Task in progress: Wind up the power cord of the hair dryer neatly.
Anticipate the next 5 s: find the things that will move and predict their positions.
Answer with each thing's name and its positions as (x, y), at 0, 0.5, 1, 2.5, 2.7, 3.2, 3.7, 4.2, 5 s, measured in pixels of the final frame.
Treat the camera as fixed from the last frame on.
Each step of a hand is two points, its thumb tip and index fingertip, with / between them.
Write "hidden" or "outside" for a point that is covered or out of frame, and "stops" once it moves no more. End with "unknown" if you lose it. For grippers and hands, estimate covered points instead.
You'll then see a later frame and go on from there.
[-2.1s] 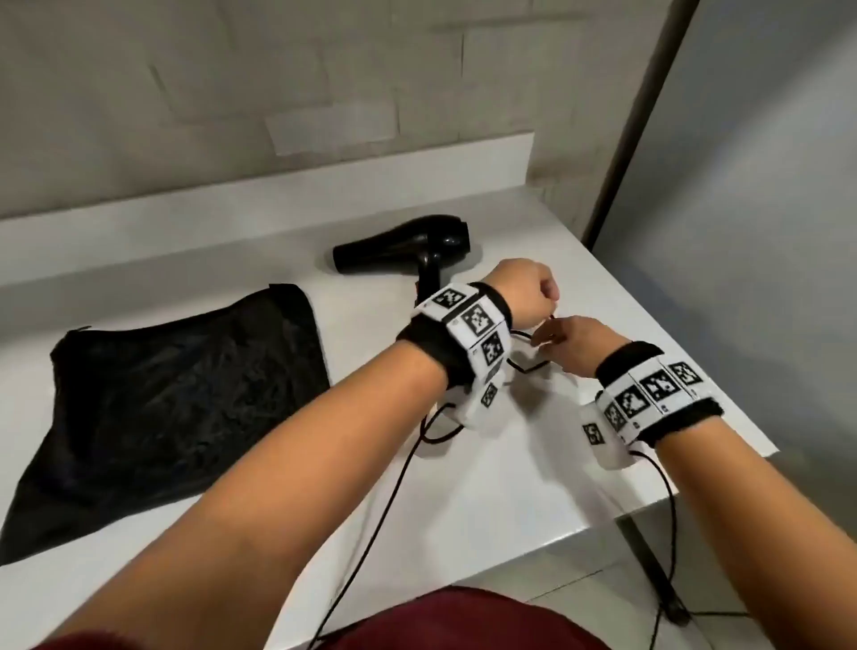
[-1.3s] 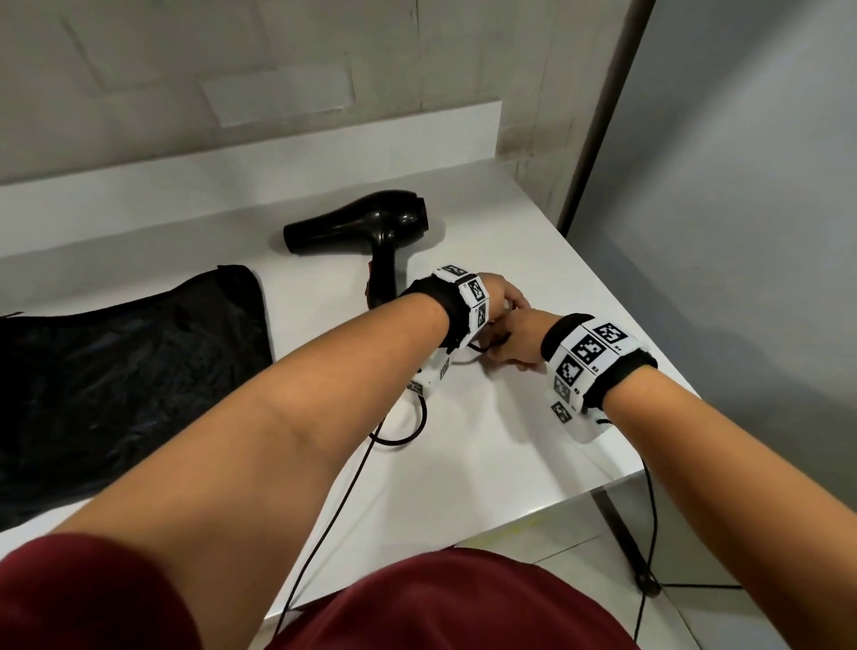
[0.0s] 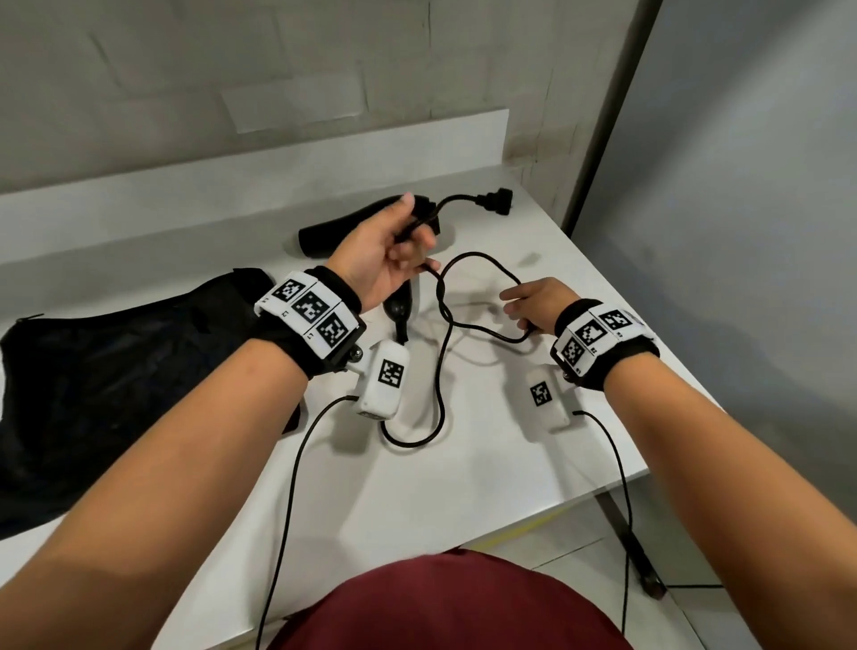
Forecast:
black hair dryer: (382, 225) (382, 225) (382, 225) (382, 225) (382, 225) (382, 225) (382, 225) (382, 225) (395, 252)
black power cord with plug: (453, 319) (455, 318) (456, 305) (477, 327) (476, 359) (464, 409) (454, 408) (446, 351) (476, 208)
left hand: (415, 208)/(435, 240) (426, 240)/(419, 276) (425, 196)/(436, 205) (334, 216)/(331, 205) (336, 284)/(340, 277) (334, 382)/(330, 385) (378, 354)/(416, 344) (388, 376)/(421, 362) (424, 176)/(433, 205)
right hand: (528, 306)/(501, 301) (490, 260)/(476, 250) (483, 261)/(474, 266) (572, 280)/(553, 261) (563, 301)/(564, 290) (539, 315)/(528, 308) (461, 387)/(422, 386) (460, 325)/(452, 323) (434, 274)/(435, 243)

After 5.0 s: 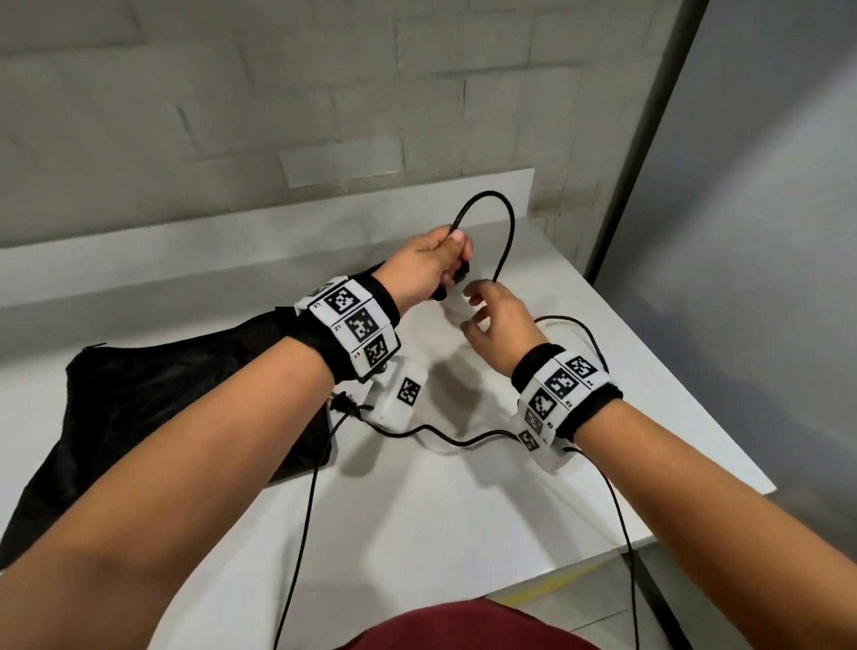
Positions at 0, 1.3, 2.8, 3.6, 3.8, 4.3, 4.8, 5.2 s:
black hair dryer: (426, 298) (424, 312) (432, 311) (442, 318) stops
black power cord with plug: (506, 261) (480, 212) (477, 232) (472, 209) (471, 208) (459, 219) (452, 213) (440, 225)
left hand: (460, 233)/(468, 259) (429, 152)/(463, 134) (435, 154)/(481, 213) (427, 159)/(451, 179) (423, 148)/(462, 183) (425, 170)/(439, 176) (417, 166)/(445, 155) (420, 164)/(440, 152)
right hand: (465, 320)/(465, 291) (456, 258)/(456, 265) (469, 150)/(454, 168) (467, 152)/(455, 175) (479, 172)/(448, 157) (472, 198)/(450, 207) (471, 239)/(447, 234) (474, 246)/(463, 255)

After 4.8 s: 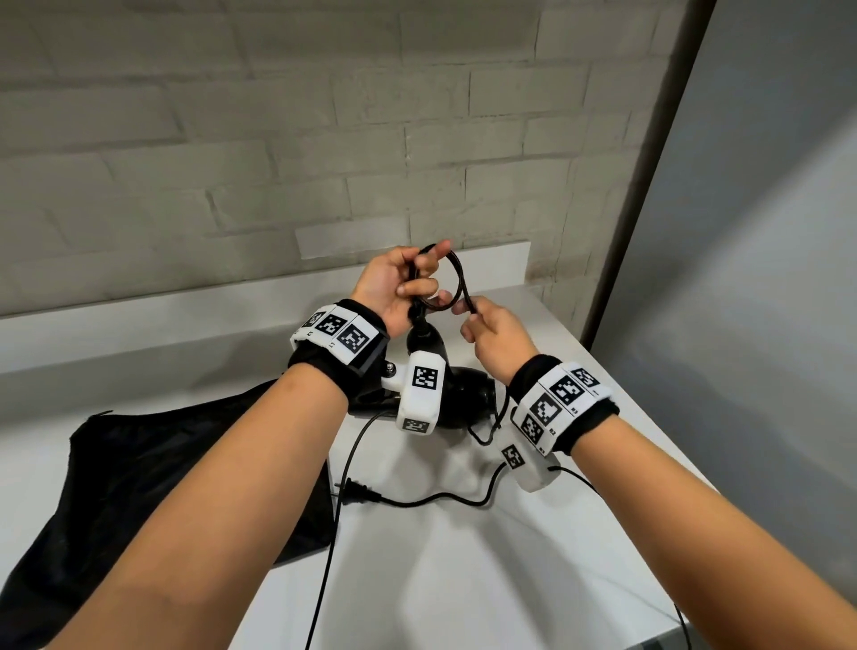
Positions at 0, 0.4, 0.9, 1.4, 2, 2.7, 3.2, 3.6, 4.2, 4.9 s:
black power cord with plug: (458, 295) (446, 306) (458, 285) (464, 298) (455, 300) (450, 286) (437, 286) (444, 290) (479, 287) (458, 281)
left hand: (427, 255)/(452, 246) (429, 252)/(447, 240) (461, 253)/(482, 272) (449, 223)/(483, 283) (429, 254)/(452, 272) (420, 238)/(441, 251) (425, 240)/(454, 241) (445, 242)/(470, 246) (453, 213)/(489, 292) (441, 225)/(452, 267)
right hand: (475, 317)/(453, 313) (479, 325)/(468, 333) (459, 271)/(455, 269) (449, 248)/(444, 250) (464, 242)/(463, 273) (477, 297)/(458, 303) (475, 337)/(465, 334) (464, 316)/(453, 308) (473, 244)/(477, 246) (473, 250)/(468, 266)

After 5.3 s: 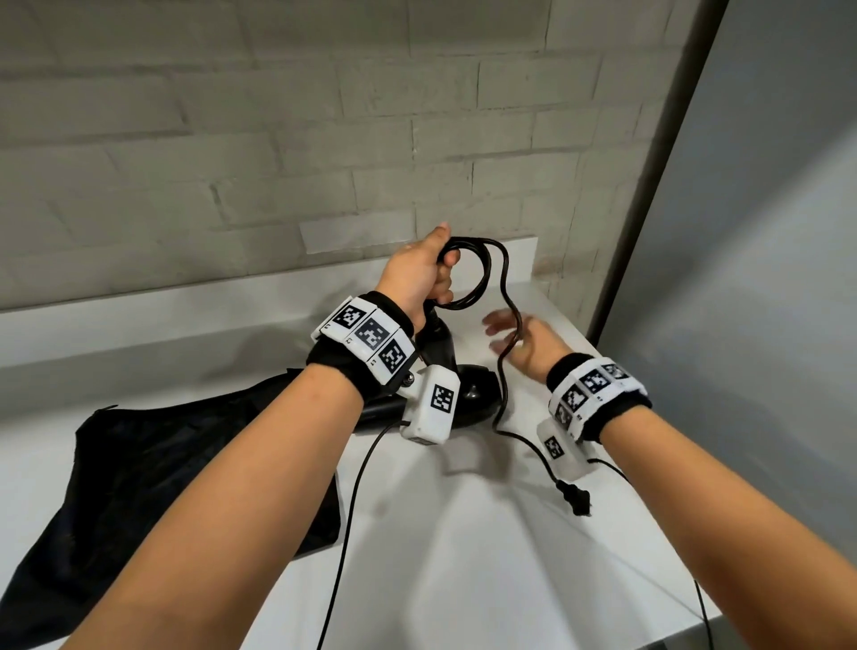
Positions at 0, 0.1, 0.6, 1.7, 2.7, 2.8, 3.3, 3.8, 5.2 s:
black hair dryer: (459, 390) (459, 391) (459, 411) stops
black power cord with plug: (471, 276) (473, 277) (479, 275) (484, 260) (495, 262) (495, 264) (474, 267) (481, 276) (481, 283)
left hand: (446, 222)/(448, 260) (445, 222)/(448, 260) (450, 223)/(459, 260) (447, 217)/(457, 248) (468, 226)/(470, 267) (470, 227)/(472, 268) (451, 221)/(462, 250) (457, 219)/(470, 262) (489, 269)/(488, 265)
right hand: (487, 338)/(482, 323) (478, 403)/(464, 355) (480, 455)/(452, 403) (547, 410)/(536, 406) (473, 272)/(471, 247) (481, 280)/(470, 265) (524, 343)/(525, 368) (533, 285)/(514, 288) (493, 304)/(468, 272)

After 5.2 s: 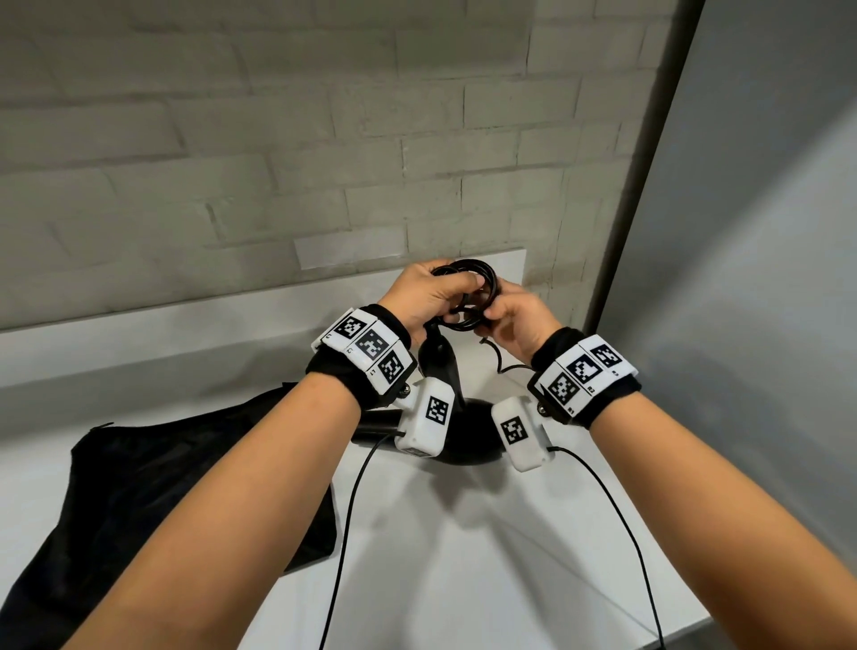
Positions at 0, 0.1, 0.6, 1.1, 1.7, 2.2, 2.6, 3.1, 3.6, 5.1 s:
left hand: (477, 281)/(475, 278) (475, 286)/(467, 280) (456, 316)/(459, 295) (464, 267)/(460, 283) (455, 240)/(472, 277) (443, 227)/(452, 281) (466, 242)/(451, 276) (452, 253)/(455, 271) (461, 255)/(453, 275) (437, 242)/(442, 262)
right hand: (481, 315)/(456, 285) (489, 316)/(460, 294) (466, 307)/(470, 318) (454, 310)/(464, 325) (459, 234)/(473, 239) (453, 246)/(461, 257) (461, 272)/(459, 272) (475, 291)/(473, 296) (502, 309)/(493, 314) (553, 336)/(556, 335)

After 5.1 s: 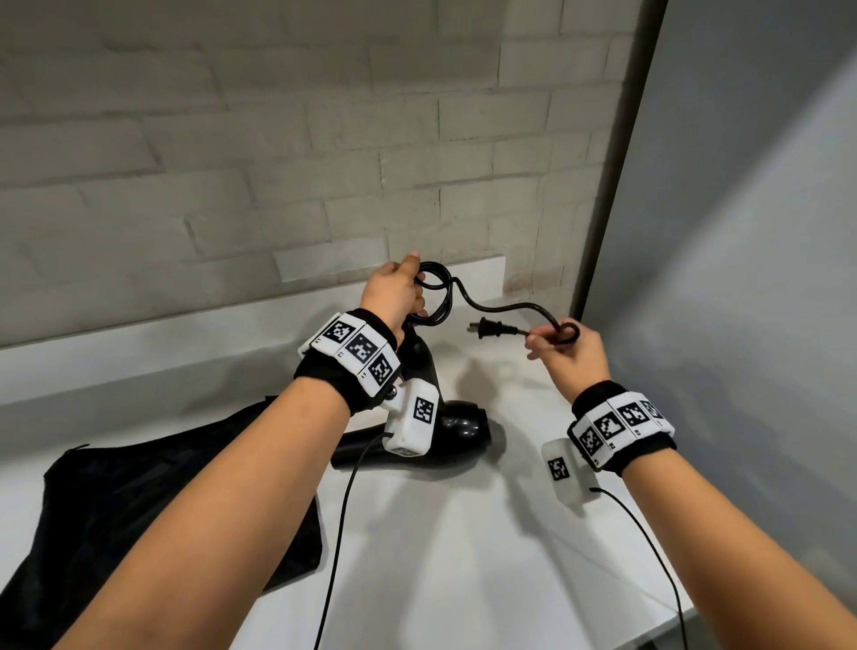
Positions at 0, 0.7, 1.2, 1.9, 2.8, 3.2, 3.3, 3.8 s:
black power cord with plug: (442, 292) (450, 303) (446, 305) (447, 305) (440, 309) (445, 309) stops
left hand: (414, 252)/(419, 271) (436, 253)/(439, 276) (427, 254)/(435, 281) (425, 250)/(434, 285) (434, 268)/(428, 286) (444, 282)/(431, 285) (438, 280)/(425, 286) (435, 260)/(444, 293)
right hand: (531, 341)/(533, 339) (461, 306)/(454, 303) (442, 303)/(432, 291) (537, 370)/(507, 374) (459, 334)/(453, 344) (498, 347)/(477, 350) (482, 335)/(459, 331) (449, 302)/(445, 321)

